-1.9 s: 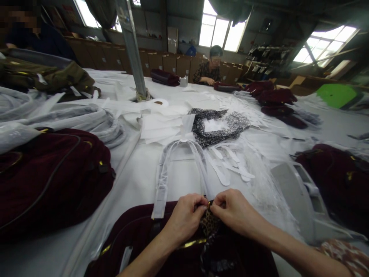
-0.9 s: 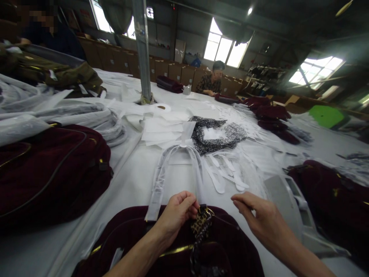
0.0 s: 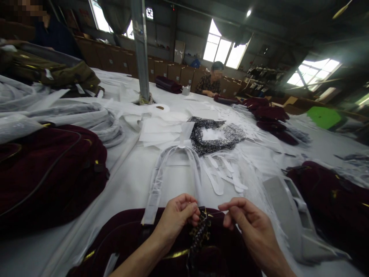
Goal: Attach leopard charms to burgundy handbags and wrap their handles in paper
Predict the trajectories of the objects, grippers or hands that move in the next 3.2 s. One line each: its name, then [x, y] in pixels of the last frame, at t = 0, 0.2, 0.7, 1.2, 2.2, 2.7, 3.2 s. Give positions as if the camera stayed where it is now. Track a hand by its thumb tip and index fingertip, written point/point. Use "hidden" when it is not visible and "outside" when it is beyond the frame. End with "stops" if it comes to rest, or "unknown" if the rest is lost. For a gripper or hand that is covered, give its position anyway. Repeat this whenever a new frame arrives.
leopard charm with ribbon and gold clasp: [200, 229] [200, 230] [199, 231] [200, 230] [199, 234] [205, 239] hidden
left hand: [200, 204]/[197, 204] [201, 206]/[198, 211] [204, 209]/[202, 216] [202, 207]/[198, 216] [198, 205]/[197, 213] [189, 198]/[188, 207] unknown
right hand: [232, 207]/[226, 206] [222, 203]/[218, 199] [207, 209]/[205, 214] [205, 208]/[203, 213] [205, 207]/[201, 207] outside unknown

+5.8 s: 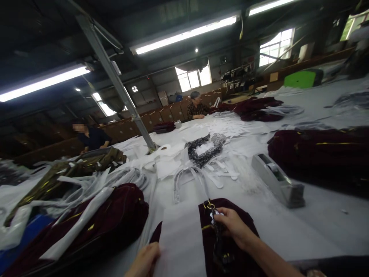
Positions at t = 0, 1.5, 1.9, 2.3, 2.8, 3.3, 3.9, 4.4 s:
leopard charm with ribbon and gold clasp: [216, 225] [223, 204] [223, 206] [218, 224] [218, 225] [220, 222] [215, 221] hidden
white wrapping paper sheet: [181, 242] [220, 243] [226, 242] [225, 244] [221, 237] [230, 238] [217, 242] [216, 251]
left hand: [166, 247]/[160, 255] [204, 235]/[210, 224] [206, 226]/[215, 219] [210, 210]/[216, 215] [215, 213]/[219, 214] [216, 212]/[222, 213] [221, 215]/[220, 217] [219, 212]/[218, 215]
right hand: [214, 217]/[212, 214] [208, 196]/[205, 198] [209, 200]/[208, 203] [212, 212]/[213, 215] [231, 259]/[222, 250] [230, 215]/[228, 215] [230, 227]/[221, 224] [226, 233]/[219, 227]

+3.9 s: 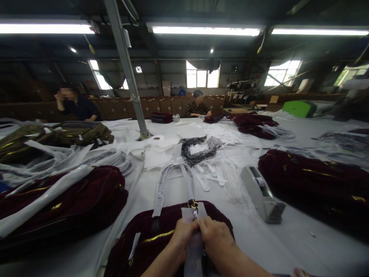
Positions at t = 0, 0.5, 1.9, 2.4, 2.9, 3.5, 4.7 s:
leopard charm with ribbon and gold clasp: [197, 223] hidden [193, 261] [181, 261] [185, 250] [190, 253] hidden
white wrapping paper sheet: [194, 245] [192, 254] [185, 256] [184, 254] [185, 251] [188, 256] [197, 254]
left hand: [205, 219]/[202, 220] [203, 215]/[201, 218] [193, 221]/[195, 223] [193, 225]/[194, 223] [189, 222]/[189, 222] [193, 228]/[192, 222] [185, 229]/[190, 228]
right hand: [210, 232]/[202, 228] [205, 237]/[199, 230] [192, 215]/[199, 226] [190, 213]/[198, 223] [190, 212]/[200, 224] [188, 216]/[198, 226] [185, 217]/[195, 227]

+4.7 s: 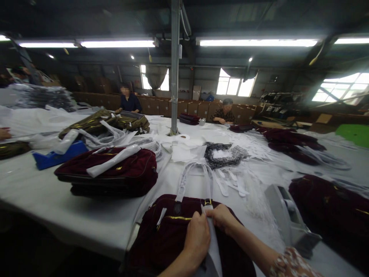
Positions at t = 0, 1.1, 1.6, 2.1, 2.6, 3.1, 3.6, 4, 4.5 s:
white wrapping paper sheet: [212, 245] [206, 212] [203, 224] [205, 223] [204, 222] [204, 231] [206, 239] [206, 242] [202, 239]
right hand: [204, 209]/[213, 221] [204, 205]/[211, 219] [243, 203]/[243, 212] unknown

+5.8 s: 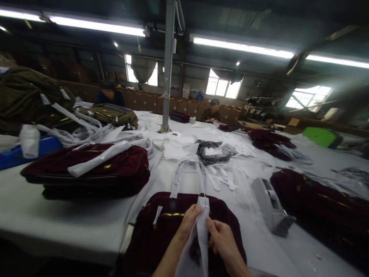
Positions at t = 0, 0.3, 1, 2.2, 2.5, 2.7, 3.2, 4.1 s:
left hand: [202, 207]/[203, 210] [201, 208]/[203, 210] [196, 239]/[200, 234] [195, 256]/[191, 236] [195, 258]/[202, 242] [191, 262]/[201, 247] [192, 254]/[190, 231] [202, 235]/[196, 243]
right hand: [206, 219]/[204, 232] [198, 218]/[196, 226] [199, 223]/[197, 226] [200, 221]/[201, 228] [200, 220]/[200, 228] [197, 222]/[200, 231] [199, 224]/[199, 226] [199, 222]/[198, 224]

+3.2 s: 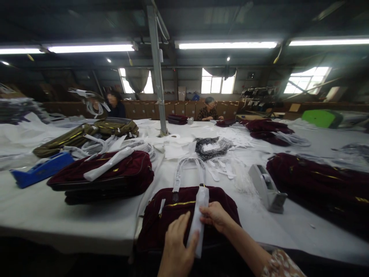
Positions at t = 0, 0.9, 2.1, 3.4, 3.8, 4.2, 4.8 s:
left hand: [192, 228]/[190, 213] [200, 214]/[197, 223] unknown
right hand: [198, 207]/[199, 209] [197, 204]/[198, 207] [276, 184]/[278, 192] [286, 214]/[284, 221] [200, 217]/[201, 226] [195, 214]/[202, 226] [196, 217]/[203, 219]

